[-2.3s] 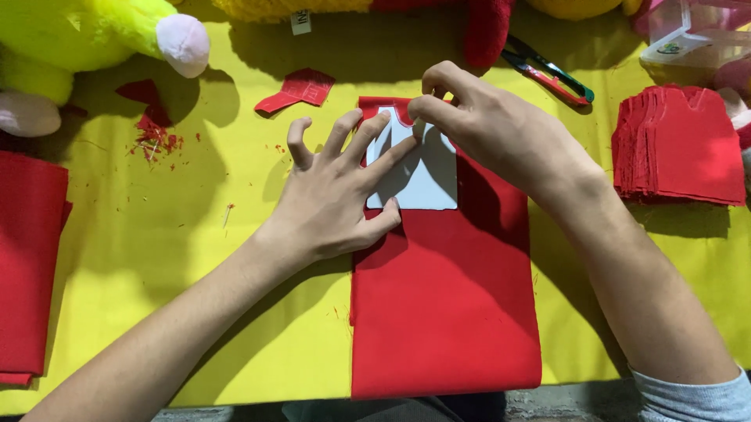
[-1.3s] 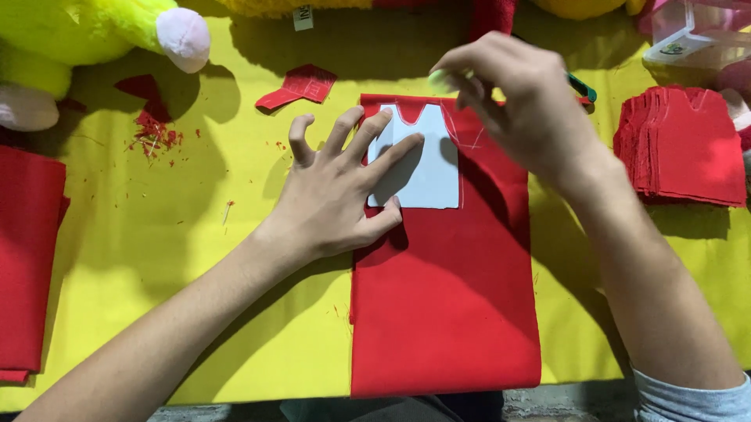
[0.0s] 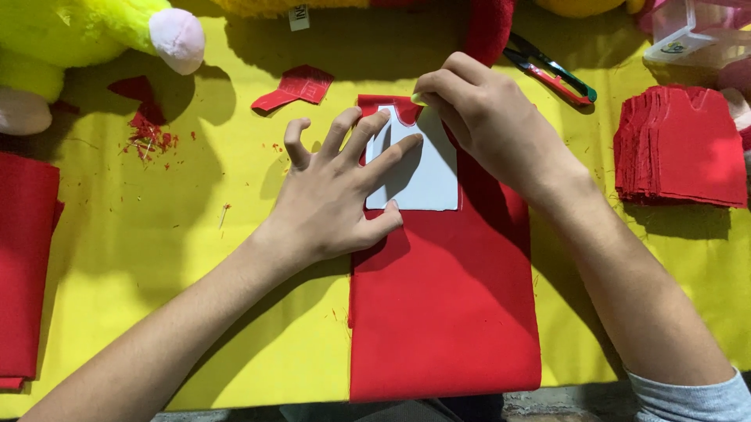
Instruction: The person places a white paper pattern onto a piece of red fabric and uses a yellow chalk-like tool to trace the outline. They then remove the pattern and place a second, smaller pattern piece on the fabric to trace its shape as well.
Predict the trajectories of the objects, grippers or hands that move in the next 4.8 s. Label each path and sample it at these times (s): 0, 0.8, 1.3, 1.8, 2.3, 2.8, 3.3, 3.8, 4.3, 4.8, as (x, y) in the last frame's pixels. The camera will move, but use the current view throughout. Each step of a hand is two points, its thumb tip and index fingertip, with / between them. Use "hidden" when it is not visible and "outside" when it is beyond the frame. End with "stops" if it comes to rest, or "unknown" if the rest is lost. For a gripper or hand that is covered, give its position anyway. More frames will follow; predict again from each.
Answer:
yellow tailor's chalk: (419, 100) (442, 107) (449, 109) (447, 107) (440, 98) (453, 99) (448, 99) (506, 61) (448, 100) (448, 103)
left hand: (398, 204)/(414, 142) (396, 206)/(415, 139) (419, 197)/(434, 127) (422, 202)/(428, 122) (422, 206)/(428, 117) (425, 203)/(429, 118) (440, 208)/(432, 118) stops
right hand: (433, 98)/(421, 92) (452, 104)/(451, 93) (454, 100)/(456, 96) (451, 97)/(451, 97) (449, 94)/(445, 91) (457, 86)/(454, 79) (450, 84)/(448, 80) (519, 33)/(512, 39) (452, 84)/(451, 85) (453, 87)/(453, 87)

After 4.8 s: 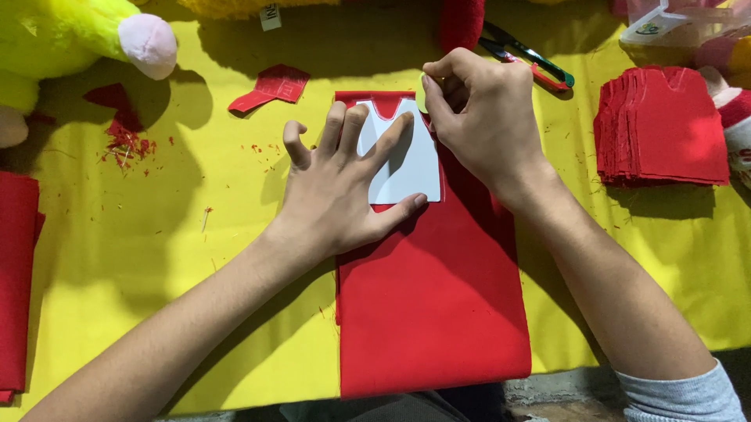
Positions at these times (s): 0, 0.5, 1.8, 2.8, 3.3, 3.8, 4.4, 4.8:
yellow tailor's chalk: (422, 94) (429, 115) (440, 138) (449, 186) (429, 165) (430, 178) (443, 184) (451, 184)
left hand: (422, 200)/(409, 109) (422, 200)/(406, 111) (422, 198)/(406, 113) (423, 199)/(405, 110) (405, 176)/(406, 114) (402, 171)/(400, 125) stops
right hand: (426, 78)/(426, 78) (431, 102)/(431, 109) (446, 124)/(452, 130) (451, 177)/(452, 179) (435, 156)/(433, 143) (435, 179)/(433, 162) (445, 187)/(445, 174) (450, 170)/(453, 172)

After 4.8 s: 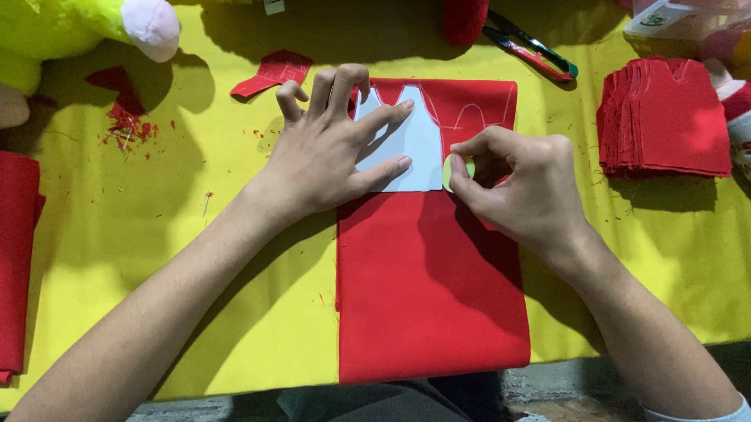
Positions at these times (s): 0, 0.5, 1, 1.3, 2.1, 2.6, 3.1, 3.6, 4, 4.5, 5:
yellow tailor's chalk: (454, 172) (457, 178) (431, 182) hidden hidden hidden (411, 155) (424, 130) (420, 137) stops
left hand: (406, 162)/(404, 112) (406, 165)/(404, 112) (406, 164)/(405, 112) (408, 166)/(405, 114) (407, 166)/(402, 117) (407, 163)/(400, 118) (409, 165)/(399, 117) (386, 146)/(376, 136) (407, 236)/(413, 176) (359, 185)/(394, 180) (361, 181)/(390, 163)
right hand: (453, 159)/(456, 160) (451, 168)/(461, 171) (448, 190)/(435, 178) (455, 192)/(432, 185) (381, 199)/(356, 193) (361, 207)/(337, 201) (429, 159)/(431, 141) (429, 131)/(437, 120) (422, 133)/(427, 115) (428, 136)/(434, 123) (428, 135)/(436, 115)

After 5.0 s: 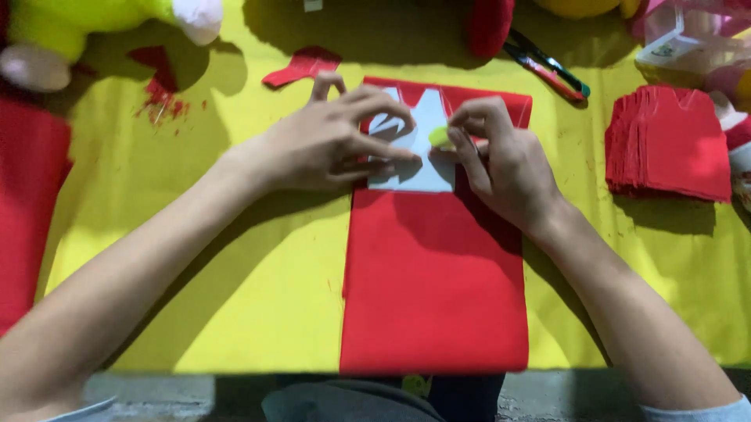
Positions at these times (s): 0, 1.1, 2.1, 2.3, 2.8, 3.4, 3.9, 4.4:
yellow tailor's chalk: (441, 137) (448, 143) (436, 187) (428, 188) (386, 188) (416, 192) (409, 197) (386, 196)
right hand: (452, 138)/(462, 119) (461, 150)/(464, 135) (440, 194)/(446, 180) (432, 198)/(438, 183) (399, 198)/(391, 185) (423, 203)/(431, 193) (422, 214)/(412, 205) (395, 217)/(384, 205)

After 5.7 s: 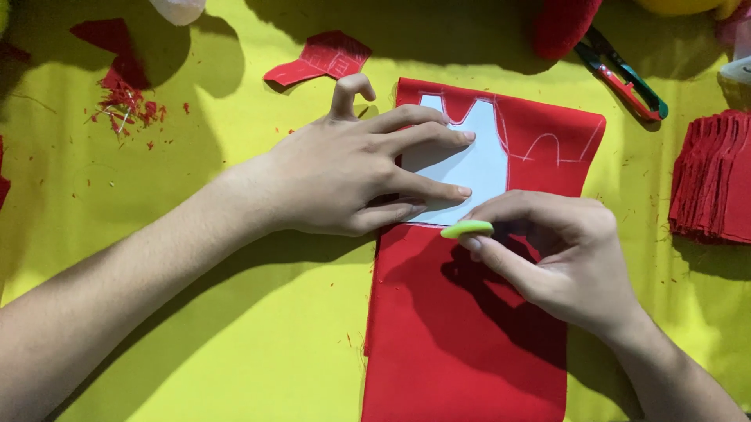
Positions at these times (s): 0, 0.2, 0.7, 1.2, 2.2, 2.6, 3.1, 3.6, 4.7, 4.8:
yellow tailor's chalk: (467, 230) (456, 230) (442, 236) (419, 236) (504, 162) (500, 156) (461, 150) (398, 213) (398, 184) (398, 176)
left hand: (422, 207)/(463, 202) (425, 208)/(461, 199) (423, 208)/(461, 201) (424, 212)/(460, 202) (363, 222)/(450, 201) (490, 247)/(471, 195) (512, 258)/(472, 191) (508, 254)/(478, 185) (514, 259)/(481, 187) (516, 260)/(481, 186)
right hand: (468, 240)/(462, 227) (463, 237)/(464, 225) (473, 246)/(456, 225) (451, 244)/(430, 226) (499, 169)/(508, 159) (491, 159)/(497, 149) (459, 161)/(456, 150) (450, 202)/(394, 207) (452, 190)/(386, 187) (451, 176)/(388, 180)

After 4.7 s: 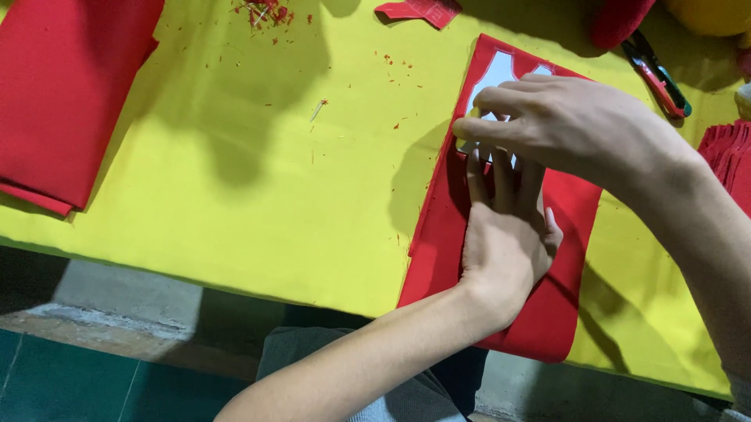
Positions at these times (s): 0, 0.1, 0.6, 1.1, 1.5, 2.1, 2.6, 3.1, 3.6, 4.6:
white paper vest pattern: (495, 84) (495, 84) (495, 84) (495, 84) (495, 84) (520, 122) (496, 125) (450, 67) (447, 37) (431, 69)
yellow tailor's chalk: (467, 129) (470, 122) (533, 32) (553, 33) (582, 82) (627, 157) (671, 130) (654, 128) (638, 127) (587, 128)
left hand: (551, 212)/(536, 144) (553, 213)/(536, 142) (559, 223)/(526, 159) (550, 208)/(525, 150) (558, 203)/(552, 139) (522, 132)/(528, 61) (503, 116)/(495, 57) (467, 7)/(456, 7) outside outside
right hand: (510, 143)/(459, 128) (513, 130)/(462, 121) (545, 24)/(536, 19) (558, 39)/(560, 32) (615, 143)/(582, 151) (571, 145)/(610, 163) (633, 108)/(633, 127) (688, 108)/(652, 122) (646, 103)/(631, 126) (591, 130)/(590, 115)

